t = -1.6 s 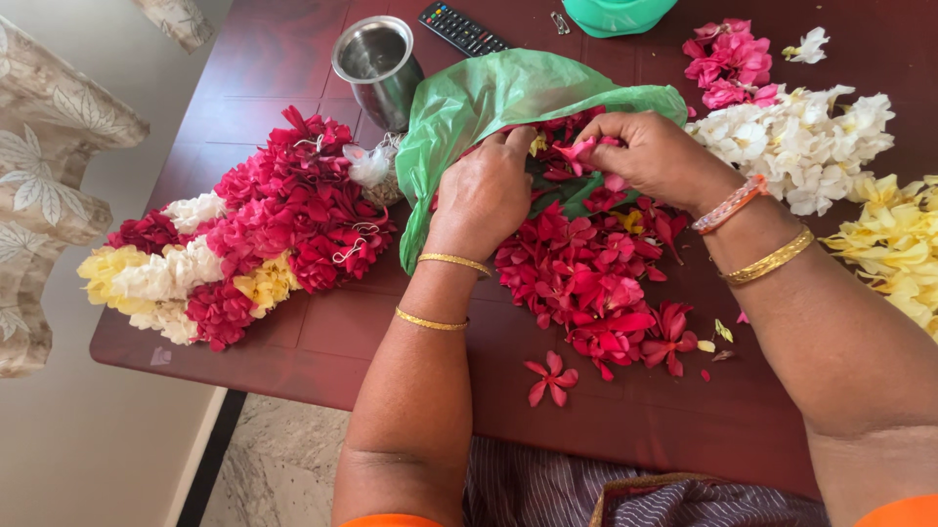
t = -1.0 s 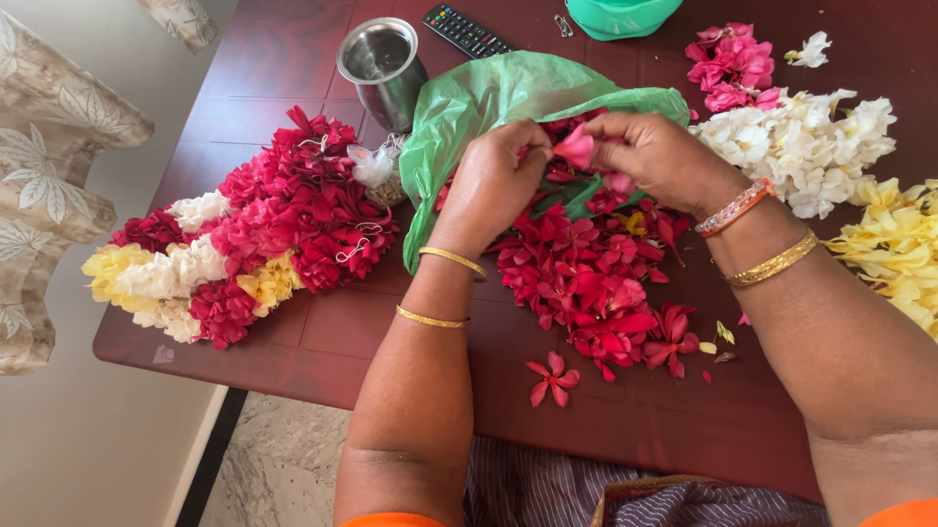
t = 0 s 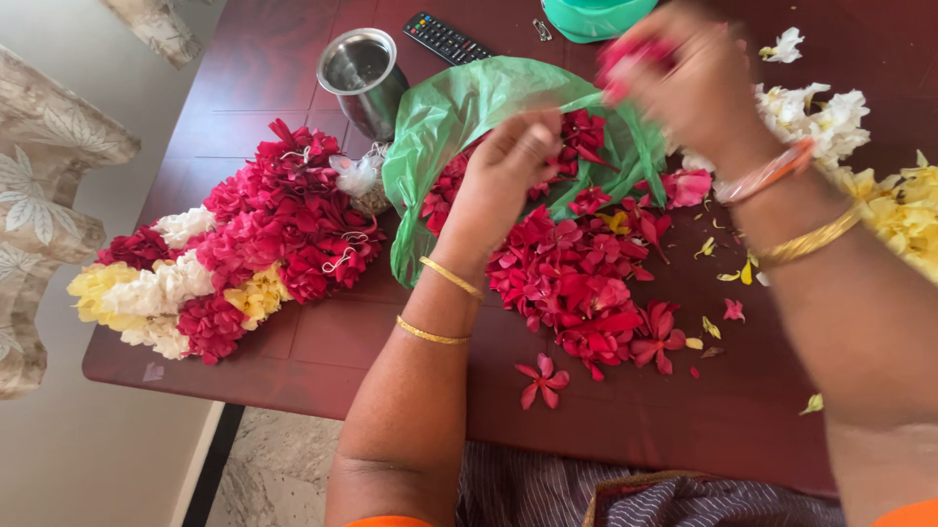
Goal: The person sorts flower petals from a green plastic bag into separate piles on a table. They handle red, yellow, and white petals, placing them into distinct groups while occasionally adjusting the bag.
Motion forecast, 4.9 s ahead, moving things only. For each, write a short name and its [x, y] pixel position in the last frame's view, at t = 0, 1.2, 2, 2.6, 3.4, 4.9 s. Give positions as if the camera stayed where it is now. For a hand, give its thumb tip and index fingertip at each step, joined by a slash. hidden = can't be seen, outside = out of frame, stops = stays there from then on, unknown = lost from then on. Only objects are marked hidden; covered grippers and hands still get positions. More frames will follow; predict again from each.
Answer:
small bunch of pink flowers: [633, 62] [733, 47] [733, 47] hidden hidden hidden
single pink flower: hidden hidden hidden [613, 304] [643, 236] [779, 85]
left hand: [535, 134]/[548, 110] [520, 205]/[521, 197] [502, 222]/[509, 223] [513, 204]/[520, 193] [494, 192]/[496, 195] [455, 162]/[473, 132]
right hand: [624, 73]/[628, 61] [586, 188]/[576, 175] [566, 250]/[551, 229] [622, 303]/[606, 287] [659, 223]/[663, 222] [565, 157]/[551, 108]

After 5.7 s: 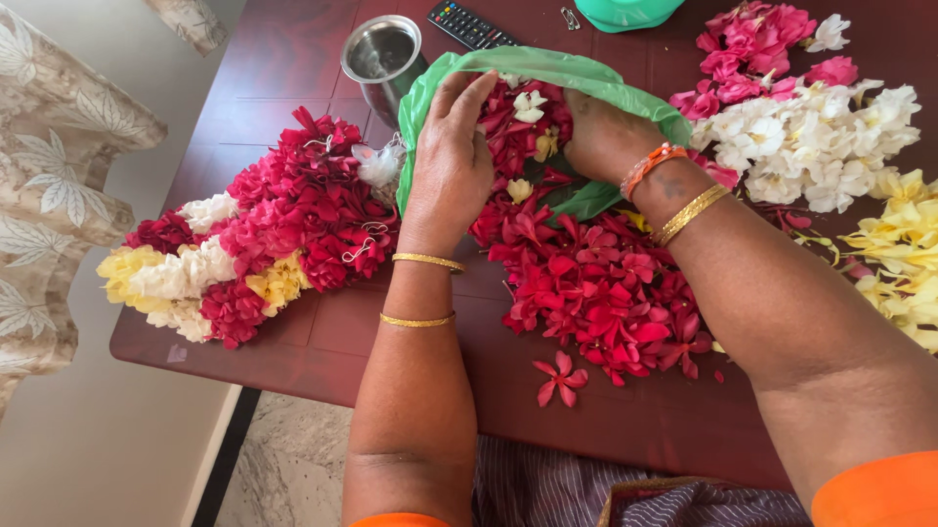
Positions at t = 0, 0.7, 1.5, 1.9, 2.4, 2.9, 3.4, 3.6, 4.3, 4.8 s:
small bunch of pale yellow flowers: [545, 145] [545, 145] [545, 145] [545, 145] [530, 174] [541, 134] [609, 118] [592, 190] [601, 176] [608, 166]
left hand: [473, 132]/[488, 74] [484, 137]/[502, 80] [482, 130]/[495, 94] [511, 172]/[506, 176] [509, 171]/[501, 167] [533, 136]/[531, 110] [525, 168]/[533, 157] [505, 162]/[518, 127] [493, 141]/[506, 98] [524, 164]/[545, 125]
right hand: [576, 142]/[575, 101] [592, 234]/[548, 183] [569, 322]/[529, 304] [594, 166]/[574, 164] [547, 171]/[556, 153] [587, 120]/[573, 106] [615, 118]/[607, 114] [595, 179]/[594, 166] [557, 115]/[556, 86] [596, 179]/[576, 139]

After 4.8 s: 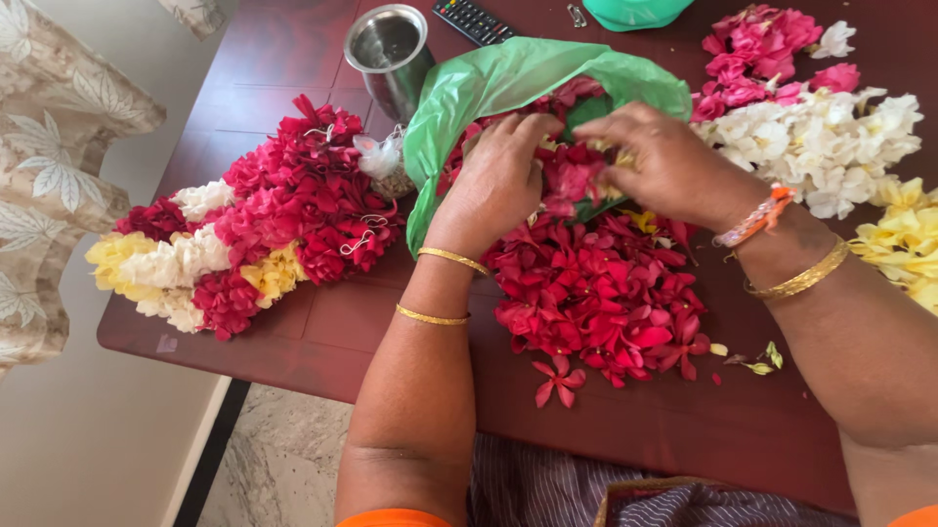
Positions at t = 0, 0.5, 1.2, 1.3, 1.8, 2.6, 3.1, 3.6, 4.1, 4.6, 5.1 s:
small bunch of pale yellow flowers: [616, 164] [680, 136] [648, 198] [648, 198] [648, 198] [648, 198] [648, 198] [643, 203] [641, 180] [681, 160] [656, 150]
handful of pink blossoms: hidden hidden [555, 149] [550, 135] [597, 158] [550, 155] [557, 215] [536, 193] [537, 175] [516, 161] [526, 157]
left hand: [530, 159]/[552, 121] [573, 217]/[562, 149] [528, 162]/[524, 145] [526, 147]/[518, 130] [564, 154]/[570, 135] [550, 155]/[567, 111] [545, 232]/[567, 210] [541, 212]/[547, 208] [548, 178]/[545, 179] [513, 154]/[536, 147] [563, 211]/[550, 190]
right hand: [602, 176]/[584, 135] [684, 107]/[665, 84] [614, 114]/[615, 105] [628, 111]/[631, 101] [639, 146]/[633, 138] [667, 153]/[649, 128] [664, 163]/[645, 154] [644, 200]/[645, 177] [650, 181]/[647, 173] [686, 146]/[668, 142] [635, 153]/[628, 140]

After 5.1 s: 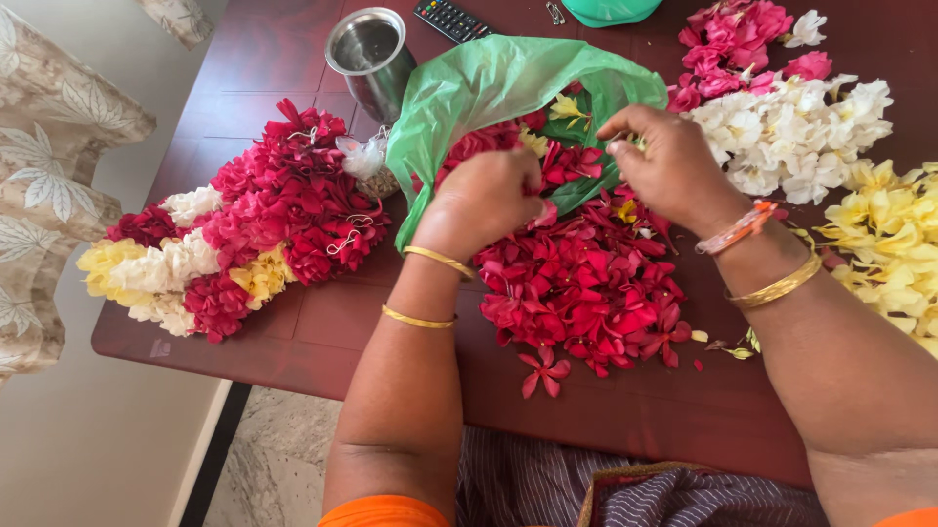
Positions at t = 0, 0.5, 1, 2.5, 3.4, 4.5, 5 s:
small bunch of pale yellow flowers: [633, 142] [658, 143] [645, 163] [675, 195] hidden hidden hidden
handful of pink blossoms: [505, 152] [512, 148] [477, 141] [630, 199] hidden [642, 164] [779, 22]
left hand: [544, 204]/[531, 184] [510, 144]/[512, 145] [466, 101]/[487, 95] [627, 214]/[622, 210] [575, 208]/[574, 198] [546, 114]/[591, 111] [526, 147]/[538, 116]
right hand: [613, 146]/[606, 134] [638, 139]/[628, 128] [619, 131]/[603, 128] [672, 189]/[670, 163] outside [597, 184]/[589, 150] [689, 70]/[672, 57]

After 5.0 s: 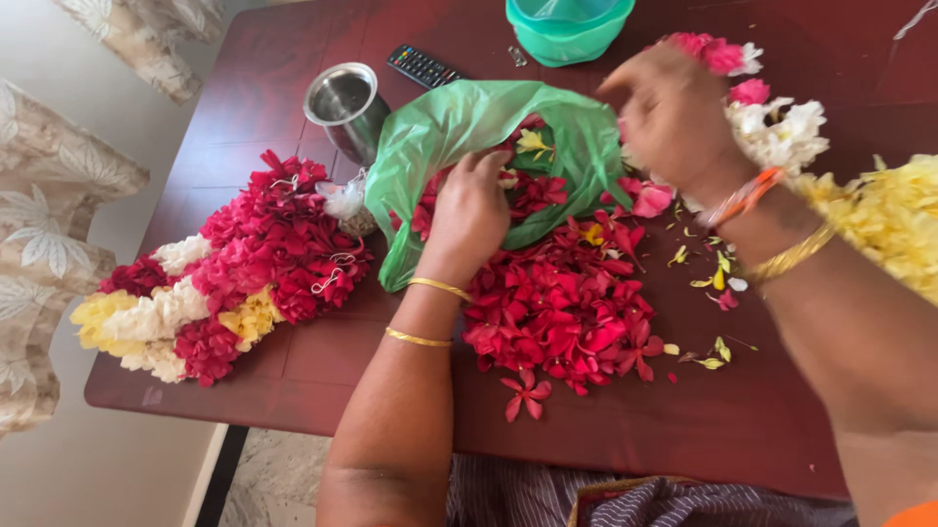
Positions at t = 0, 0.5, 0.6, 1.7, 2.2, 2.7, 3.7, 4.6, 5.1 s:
green plastic bag: [491, 146] [472, 141] [470, 138] [469, 142] [496, 148] [490, 146] [490, 146] [490, 146] [473, 146]
ruffled pink blossom: hidden hidden hidden hidden [556, 160] [582, 150] [569, 158] [687, 76] hidden
light red five-petal flower: hidden hidden hidden hidden hidden hidden [502, 222] [548, 304] [548, 304]
left hand: [493, 180]/[501, 151] [454, 183]/[430, 123] [446, 178]/[422, 123] [441, 174]/[428, 142] [489, 176]/[494, 142] [505, 177]/[513, 151] [489, 217]/[494, 221] [518, 219]/[509, 201] [444, 164]/[436, 156]
right hand: [631, 102]/[615, 93] [512, 142]/[491, 126] [508, 142]/[487, 118] [490, 138]/[476, 132] [565, 165]/[561, 151] [564, 159]/[566, 147] [581, 150]/[571, 150] [593, 115]/[542, 137] [562, 193]/[532, 164]

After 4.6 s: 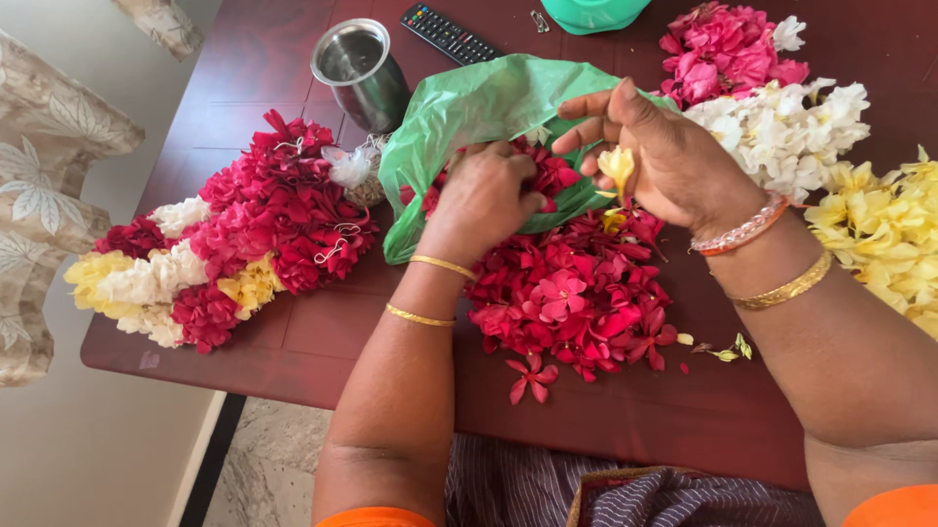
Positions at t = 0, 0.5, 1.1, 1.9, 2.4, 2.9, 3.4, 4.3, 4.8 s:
small bunch of yellow flowers: [616, 167] [600, 165] [590, 150] [579, 133] [586, 134] [608, 128] [648, 112] [902, 198] hidden
small white flower: hidden [486, 195] [485, 175] [483, 148] [546, 152] [544, 149] [613, 140] [707, 250] [707, 250]
left hand: [537, 200]/[529, 180] [463, 138]/[455, 129] [490, 172]/[483, 171] [484, 147]/[474, 143] [541, 151]/[548, 138] [530, 147]/[549, 141] [557, 159]/[570, 137] [514, 192]/[519, 144] [484, 177]/[506, 152]
right hand: [632, 90]/[570, 113] [588, 175]/[557, 141] [521, 166]/[515, 150] [578, 149]/[581, 135] [581, 154]/[571, 132] [589, 133]/[587, 120] [629, 128]/[634, 114] [890, 215]/[896, 182] [686, 174]/[695, 168]

